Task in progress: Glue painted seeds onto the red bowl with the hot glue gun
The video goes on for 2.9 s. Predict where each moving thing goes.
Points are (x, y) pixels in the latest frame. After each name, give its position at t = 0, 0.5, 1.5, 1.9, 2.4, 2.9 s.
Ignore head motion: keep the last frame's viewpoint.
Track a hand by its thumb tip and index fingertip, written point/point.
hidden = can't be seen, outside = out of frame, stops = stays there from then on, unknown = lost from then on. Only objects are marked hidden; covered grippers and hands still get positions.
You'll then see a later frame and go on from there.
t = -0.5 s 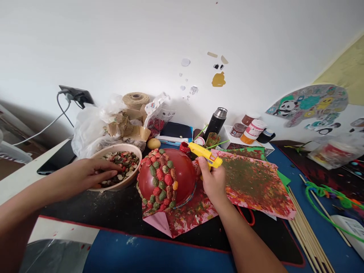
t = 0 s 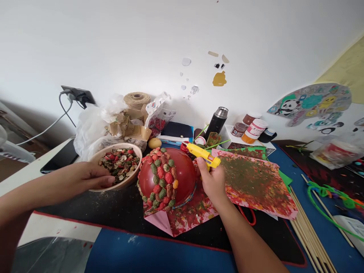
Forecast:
yellow hot glue gun: (204, 155) (202, 155) (202, 155) (203, 154) (208, 155) (212, 155)
olive-brown painted seed: hidden hidden hidden hidden (141, 143) (164, 134)
left hand: (112, 175)/(98, 172) (120, 167)/(123, 160) (115, 153)/(112, 154) (118, 150)/(117, 149) (143, 143)/(138, 141) (165, 134)/(161, 131)
right hand: (197, 157)/(196, 166) (196, 158)/(194, 164) (196, 158)/(194, 162) (198, 157)/(196, 165) (201, 156)/(199, 172) (207, 154)/(197, 165)

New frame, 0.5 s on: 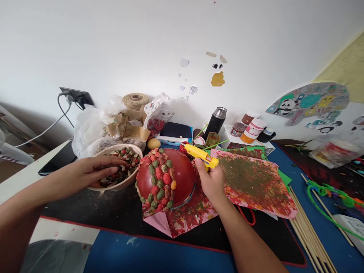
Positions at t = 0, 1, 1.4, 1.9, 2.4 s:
yellow hot glue gun: (201, 155) (201, 156) (202, 155) (207, 156) (210, 156)
olive-brown painted seed: hidden hidden hidden (139, 144) (162, 135)
left hand: (118, 168)/(121, 161) (114, 154)/(111, 155) (116, 151)/(115, 150) (140, 144)/(136, 142) (163, 134)/(159, 132)
right hand: (195, 159)/(193, 165) (195, 158)/(193, 162) (197, 157)/(195, 166) (200, 157)/(198, 172) (206, 154)/(196, 165)

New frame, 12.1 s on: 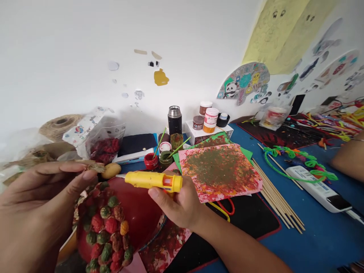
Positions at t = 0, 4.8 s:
yellow hot glue gun: (154, 181) (160, 177)
red bowl decorated with seeds: (119, 224) (123, 209)
left hand: (93, 169)/(78, 165) outside/(101, 268)
right hand: (146, 189)/(147, 194) (152, 187)/(150, 185)

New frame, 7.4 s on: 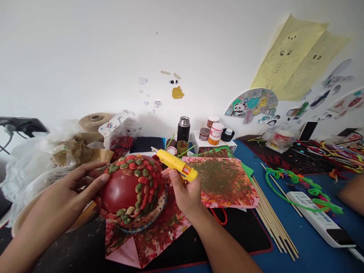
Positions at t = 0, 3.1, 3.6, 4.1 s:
yellow hot glue gun: (177, 165) (168, 176) (167, 175) (163, 178)
red bowl decorated with seeds: (131, 190) (126, 208) stops
left hand: (108, 173)/(105, 166) (77, 213)/(77, 213) (88, 184)/(94, 180) (81, 188)/(82, 188)
right hand: (168, 169)/(162, 173) (159, 180)/(159, 184) (159, 179)/(159, 184) (156, 181)/(157, 187)

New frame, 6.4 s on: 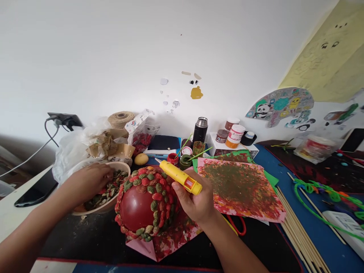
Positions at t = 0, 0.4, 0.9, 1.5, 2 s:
yellow hot glue gun: (180, 177) (180, 177) (187, 172) (202, 160) (204, 159)
red painted seed: hidden hidden (133, 171) (175, 156) (194, 163)
left hand: (114, 178)/(114, 169) (112, 177)/(109, 177) (133, 172)/(132, 168) (179, 157)/(174, 156) (198, 167)/(193, 162)
right hand: (174, 180)/(175, 183) (173, 181)/(174, 184) (179, 176)/(178, 182) (193, 161)/(185, 170) (194, 161)/(184, 164)

